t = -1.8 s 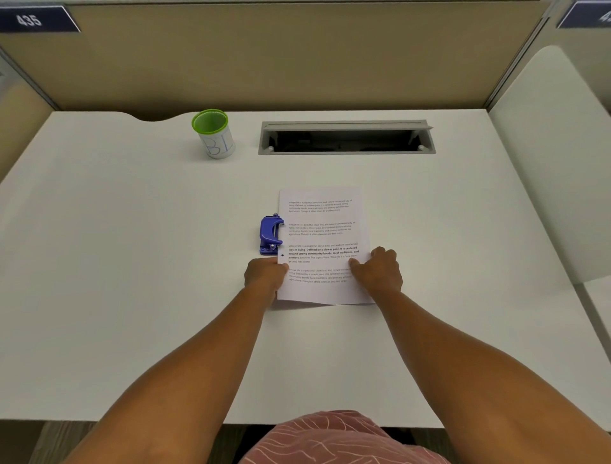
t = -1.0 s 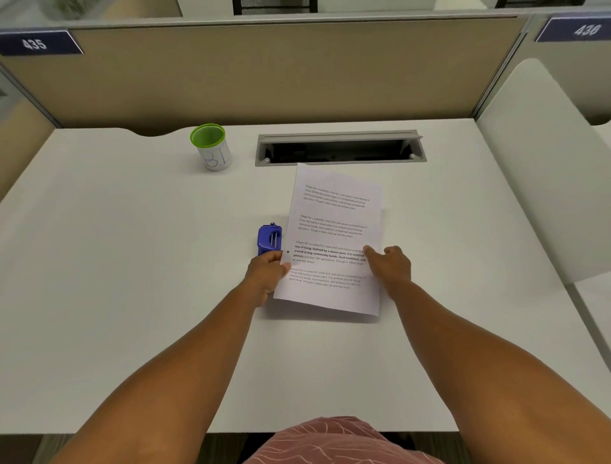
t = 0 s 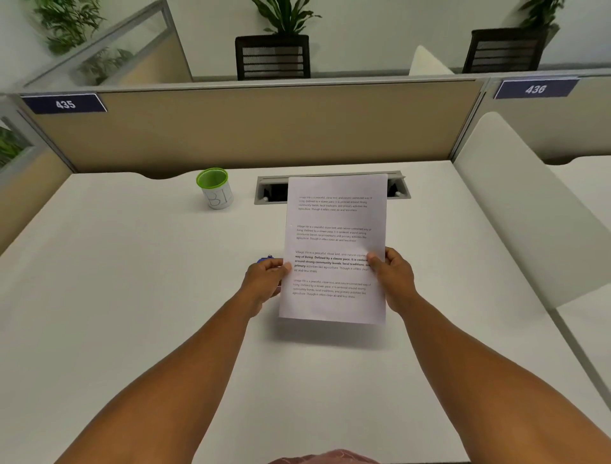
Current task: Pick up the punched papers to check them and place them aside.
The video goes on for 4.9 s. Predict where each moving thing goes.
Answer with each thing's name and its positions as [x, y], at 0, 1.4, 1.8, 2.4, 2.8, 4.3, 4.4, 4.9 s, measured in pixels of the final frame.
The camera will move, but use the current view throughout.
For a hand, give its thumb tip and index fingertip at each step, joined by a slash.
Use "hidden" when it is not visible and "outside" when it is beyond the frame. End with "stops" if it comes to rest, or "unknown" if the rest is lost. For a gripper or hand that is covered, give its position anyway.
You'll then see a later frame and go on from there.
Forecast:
stack of printed white papers: [334, 248] [335, 213] [336, 243] [355, 244] [400, 254] [441, 240] [441, 240] [445, 238]
left hand: [289, 265]/[287, 264] [311, 234]/[302, 230] [313, 269]/[305, 256] [326, 247]/[326, 243] [369, 254]/[372, 257] [414, 242]/[401, 226] [417, 247]/[403, 223] [425, 257]/[416, 230]
right hand: [369, 255]/[370, 250] [362, 230]/[365, 218] [366, 271]/[367, 252] [393, 259]/[395, 250] [448, 263]/[438, 256] [493, 243]/[495, 235] [488, 241]/[491, 234] [482, 245]/[485, 242]

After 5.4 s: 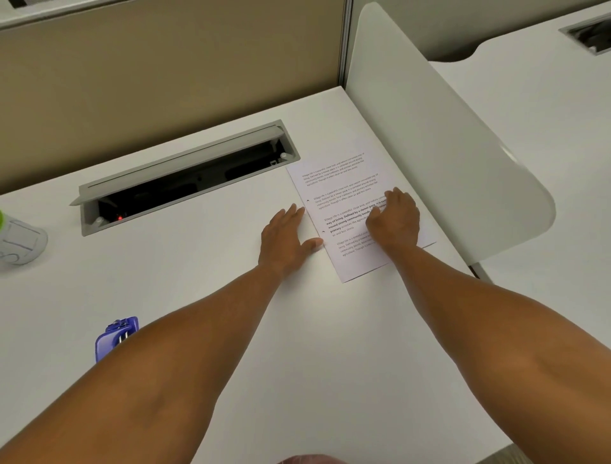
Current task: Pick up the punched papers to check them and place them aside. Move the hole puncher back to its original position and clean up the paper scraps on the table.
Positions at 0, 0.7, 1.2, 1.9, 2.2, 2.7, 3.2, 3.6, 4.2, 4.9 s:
blue hole puncher: [116, 339] [116, 339] [120, 341] [126, 344] [128, 343] [117, 337] [49, 362] [11, 383] outside outside
left hand: [319, 237]/[297, 206] [228, 261]/[208, 237] [142, 311]/[122, 287] [106, 354]/[104, 343] [100, 350]/[109, 354] [86, 353]/[103, 354] [12, 379]/[28, 381] outside outside [129, 378]/[120, 374]
right hand: [378, 209]/[389, 195] [277, 246]/[288, 224] [192, 299]/[205, 270] [160, 349]/[176, 318] [158, 353]/[175, 319] [157, 354]/[175, 318] [157, 355]/[176, 318] [157, 354]/[177, 318] [158, 352]/[177, 319] [156, 346]/[169, 314]

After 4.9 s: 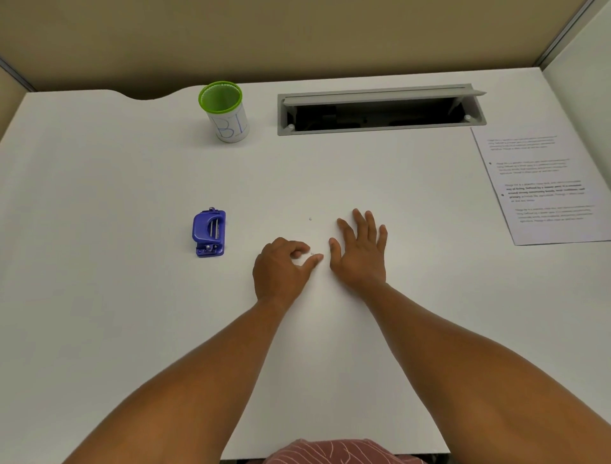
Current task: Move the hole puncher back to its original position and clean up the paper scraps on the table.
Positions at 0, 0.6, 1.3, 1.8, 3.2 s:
tiny paper scrap: [311, 254] [313, 252] [297, 236] hidden hidden
left hand: [321, 253]/[308, 249] [305, 250]/[309, 254] [290, 234]/[291, 238] [266, 181]/[267, 186] [203, 82]/[206, 79]
right hand: [336, 239]/[343, 220] [330, 231]/[335, 222] [318, 217]/[312, 219] [298, 192]/[294, 196] [228, 76]/[221, 72]

